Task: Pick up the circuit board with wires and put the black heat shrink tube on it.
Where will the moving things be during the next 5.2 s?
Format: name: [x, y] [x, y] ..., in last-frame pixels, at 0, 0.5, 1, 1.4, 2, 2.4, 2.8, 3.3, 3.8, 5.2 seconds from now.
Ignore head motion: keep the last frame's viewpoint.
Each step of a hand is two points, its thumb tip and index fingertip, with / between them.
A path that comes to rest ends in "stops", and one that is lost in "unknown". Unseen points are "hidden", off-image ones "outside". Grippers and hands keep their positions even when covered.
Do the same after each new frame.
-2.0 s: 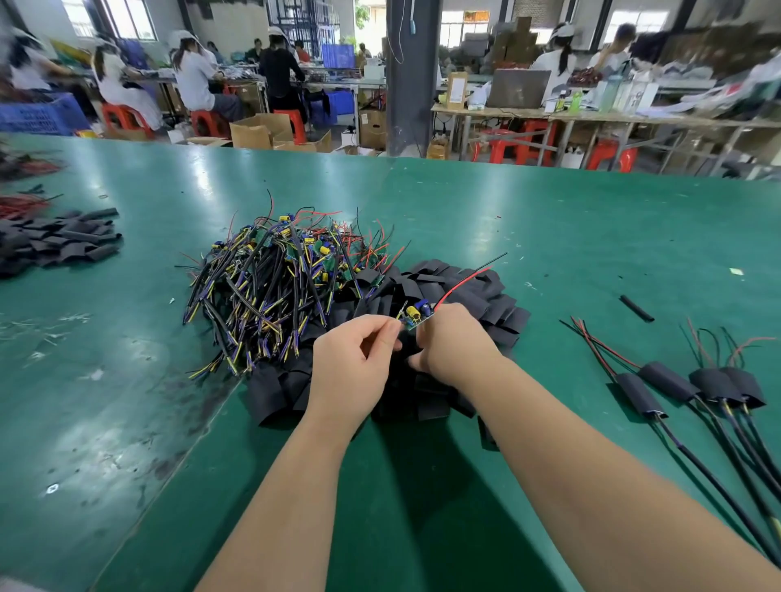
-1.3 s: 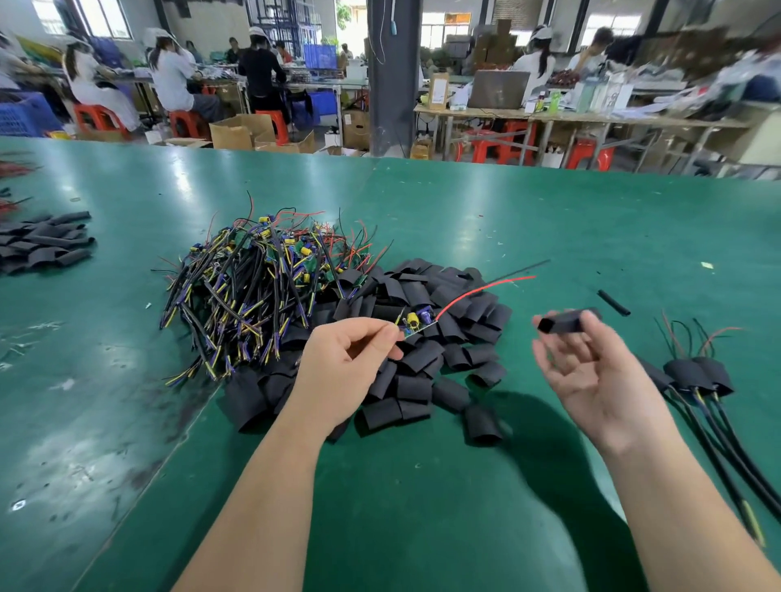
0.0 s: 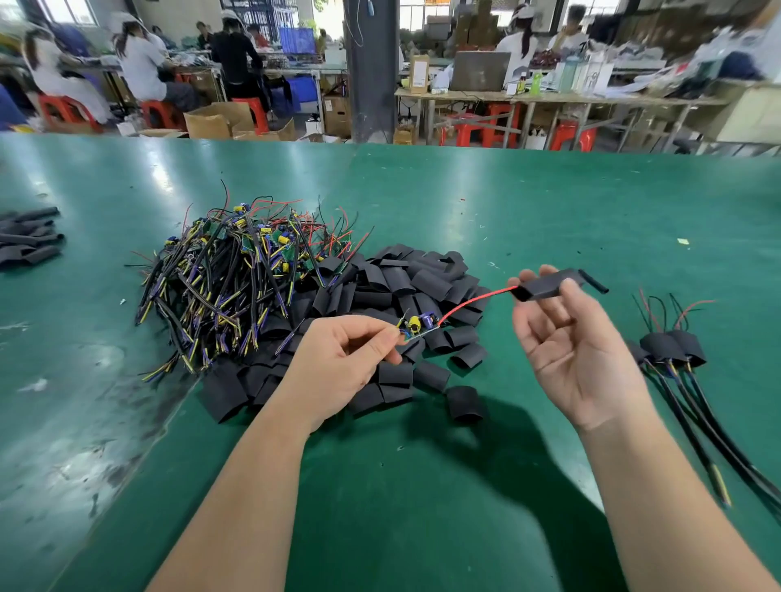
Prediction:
circuit board with wires: [420, 325] [436, 336] [437, 339] [438, 334] [439, 338] [558, 317] [592, 346] [588, 353] [584, 362] [584, 362]
black heat shrink tube: [547, 286] [477, 315] [454, 333] [460, 325] [442, 336] [558, 314] [591, 345] [587, 352] [583, 359] [583, 359]
circuit board with wires: hidden hidden hidden hidden hidden hidden hidden [237, 217] [440, 316] [379, 322]
left hand: [390, 330]/[406, 342] [413, 343]/[425, 349] [422, 349]/[427, 355] [423, 343]/[429, 349] [419, 348]/[420, 356] [360, 307]/[374, 319] [266, 298]/[235, 285] [234, 246]/[241, 253] [360, 356]/[376, 346] [355, 325]/[363, 332]
right hand: [561, 284]/[543, 272] [486, 318]/[473, 311] [456, 338]/[449, 332] [471, 321]/[459, 324] [442, 342]/[439, 319] [546, 324]/[564, 315] [575, 348]/[586, 329] [545, 332]/[533, 320] [490, 320]/[458, 296] [401, 324]/[414, 321]

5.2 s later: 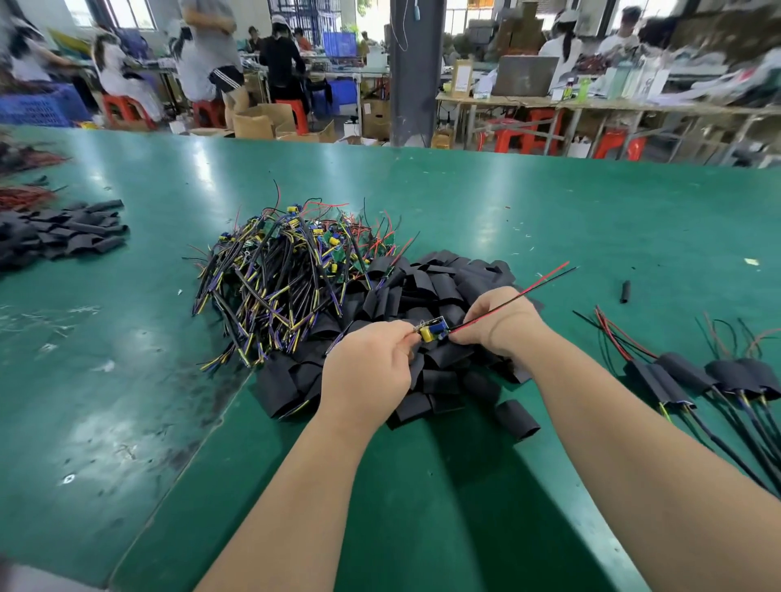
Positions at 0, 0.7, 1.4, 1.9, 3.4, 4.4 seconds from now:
circuit board with wires: [432, 330] [445, 336] [476, 353] [487, 361] [486, 357] [482, 364]
black heat shrink tube: hidden [673, 309] [582, 331] [544, 360] [511, 354] [504, 359]
left hand: [409, 331]/[414, 338] [412, 334]/[422, 338] [436, 347]/[441, 355] [452, 356]/[465, 375] [455, 352]/[459, 353] [458, 352]/[445, 363]
right hand: [448, 332]/[462, 330] [656, 302]/[647, 303] [548, 335]/[552, 320] [518, 376]/[529, 331] [497, 346]/[486, 336] [500, 348]/[481, 339]

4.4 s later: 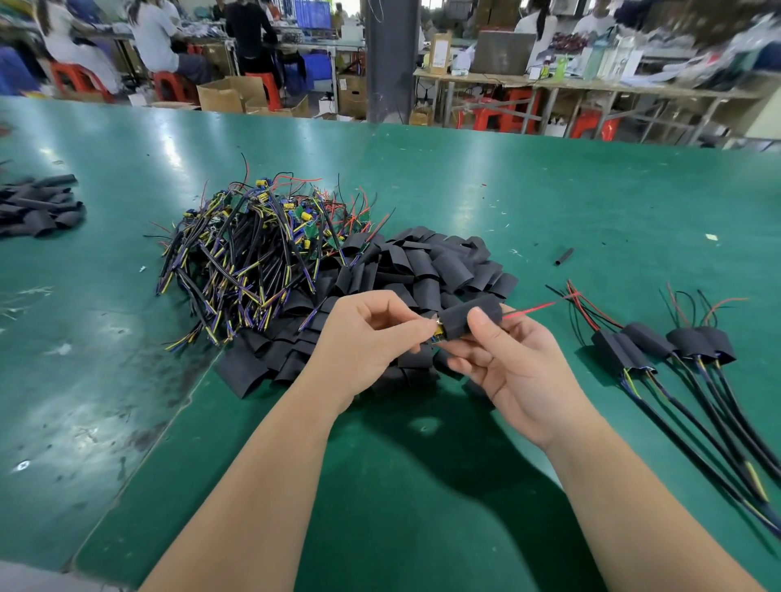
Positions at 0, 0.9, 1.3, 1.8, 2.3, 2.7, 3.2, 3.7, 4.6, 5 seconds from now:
circuit board with wires: [449, 325] [467, 328] [481, 335] [566, 304] [620, 342] [589, 365] stops
black heat shrink tube: [470, 316] [471, 325] [484, 332] [568, 299] [622, 339] [587, 362] stops
circuit board with wires: hidden hidden hidden hidden hidden hidden [469, 317] [512, 324] [457, 319] [421, 290]
left hand: [432, 324]/[419, 335] [443, 355]/[434, 340] [452, 341]/[422, 331] [378, 244]/[372, 267] [235, 250]/[200, 269] [204, 244]/[198, 236] [399, 340]/[444, 328] [467, 322]/[486, 331] [440, 331]/[457, 341] [415, 304]/[430, 313]
right hand: [472, 318]/[455, 310] [439, 341]/[419, 343] [477, 311]/[474, 309] [543, 298]/[564, 292] [611, 344]/[627, 325] [611, 330]/[645, 292] [514, 306]/[496, 276] [518, 299]/[507, 308] [474, 346]/[463, 304] [446, 282]/[450, 277]

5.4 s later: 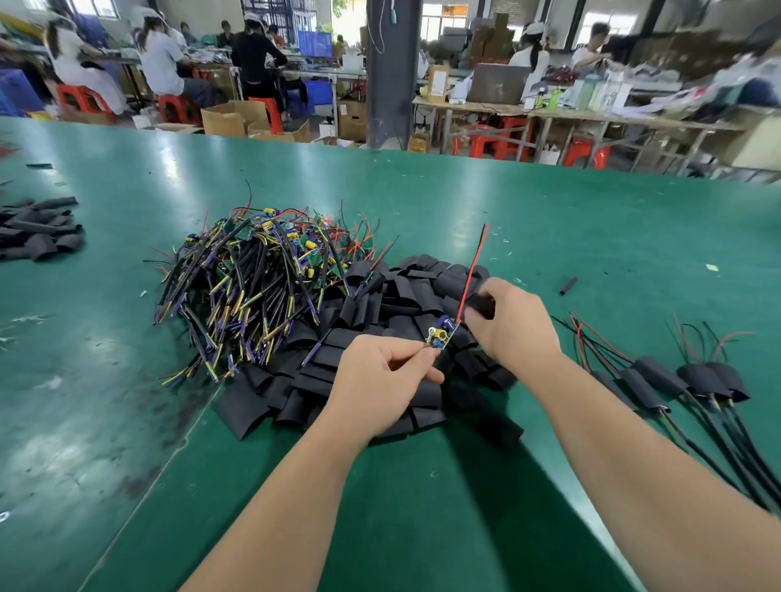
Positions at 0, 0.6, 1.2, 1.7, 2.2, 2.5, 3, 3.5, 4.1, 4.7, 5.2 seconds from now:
circuit board with wires: [442, 333] [474, 371] [472, 371] [474, 362] [460, 358] [455, 343] [455, 338] [463, 355] [472, 347] [482, 351] [576, 312]
black heat shrink tube: [481, 305] [612, 313] [597, 309] [514, 333] [501, 348] [506, 341] [500, 342] [508, 352] [504, 348] [489, 350] [578, 306]
left hand: [432, 344]/[445, 364] [442, 377]/[455, 378] [441, 374]/[455, 371] [447, 368]/[466, 382] [436, 348]/[454, 372] [427, 341]/[449, 351] [428, 341]/[448, 349] [440, 360]/[448, 373] [451, 349]/[455, 321] [455, 357]/[453, 353] [398, 313]/[401, 315]
right hand: [473, 310]/[473, 305] [632, 308]/[612, 305] [611, 295]/[599, 282] [529, 327]/[523, 325] [511, 348]/[514, 329] [515, 350]/[499, 321] [500, 350]/[484, 332] [503, 366]/[490, 330] [505, 343]/[478, 341] [485, 356]/[471, 319] [579, 308]/[582, 302]

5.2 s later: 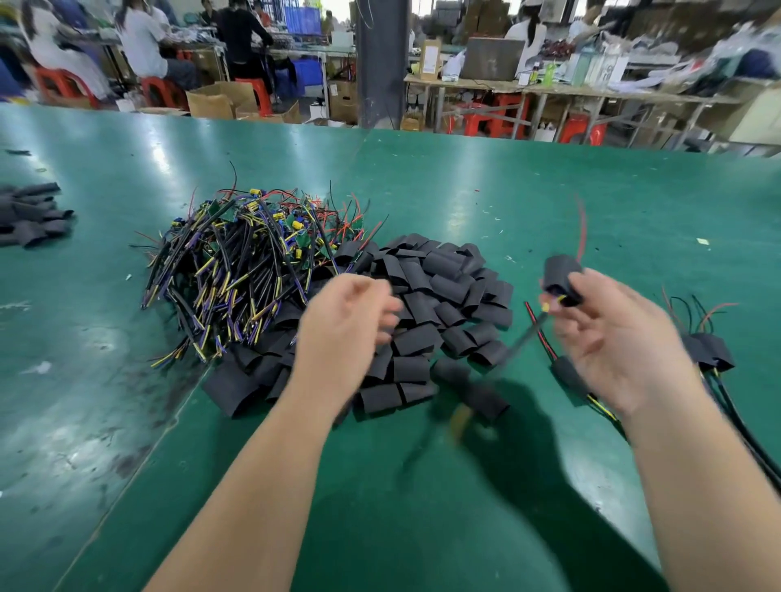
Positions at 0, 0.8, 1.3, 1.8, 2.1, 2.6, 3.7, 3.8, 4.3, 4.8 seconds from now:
circuit board with wires: [560, 284] [617, 330] [647, 354] stops
black heat shrink tube: [563, 278] [618, 326] [647, 352] stops
circuit board with wires: hidden hidden [540, 216] [519, 309] [491, 323] [462, 342] [411, 308] [417, 313] [420, 321] [426, 322]
black heat shrink tube: hidden hidden hidden hidden hidden hidden [461, 259] [499, 286] [606, 288] [500, 320]
left hand: [383, 289]/[386, 291] [203, 247]/[185, 256] [356, 258]/[358, 269] [426, 315]/[420, 287] [462, 331]/[464, 343] [445, 344]/[446, 345] [383, 313]/[388, 330] [389, 315]/[395, 331] [386, 325]/[394, 340] [398, 329]/[405, 343]
right hand: [563, 280]/[567, 274] [550, 334]/[556, 314] [486, 337]/[469, 275] [499, 302]/[494, 305] [465, 323]/[480, 332] [462, 325]/[458, 335] [442, 275]/[447, 282] [481, 291]/[486, 286] [611, 289]/[586, 275] [494, 338]/[489, 306]

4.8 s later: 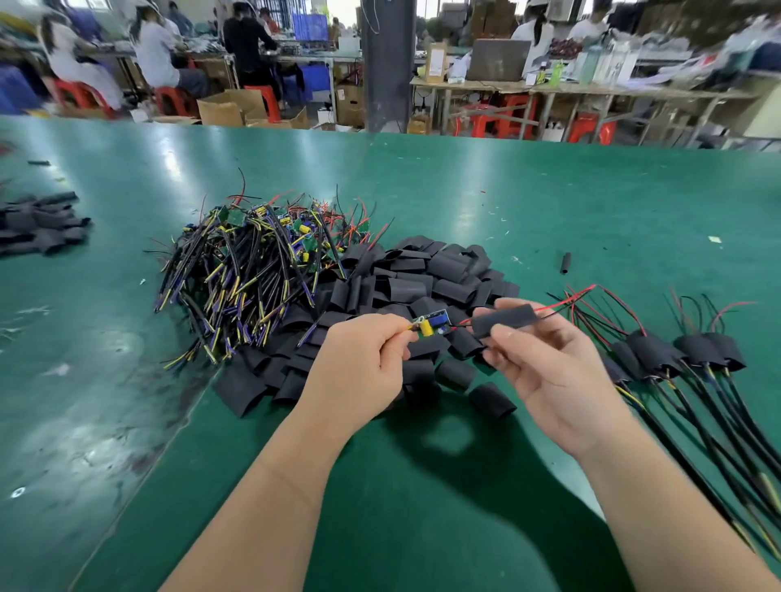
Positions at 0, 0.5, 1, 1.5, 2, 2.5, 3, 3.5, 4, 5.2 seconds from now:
circuit board with wires: [431, 322] [454, 338] [454, 347] [457, 346] [467, 332] [468, 329] [477, 340] [485, 338] [573, 315] hidden
black heat shrink tube: [504, 320] [496, 331] [483, 340] [492, 340] [492, 331] [493, 325] [485, 339] [489, 335] [574, 312] hidden
left hand: [403, 330]/[410, 343] [423, 344]/[422, 355] [424, 349]/[418, 367] [429, 340]/[441, 357] [444, 339]/[452, 321] [441, 334]/[454, 329] [439, 347]/[449, 340] [449, 343]/[429, 337] [392, 303]/[381, 288] [256, 235]/[244, 232]
right hand: [497, 337]/[492, 307] [480, 339]/[487, 325] [473, 357]/[465, 332] [482, 366]/[469, 326] [479, 344]/[469, 326] [495, 325]/[489, 332] [458, 350]/[448, 343] [512, 307]/[478, 316] [566, 297]/[581, 280] [574, 334]/[572, 309]

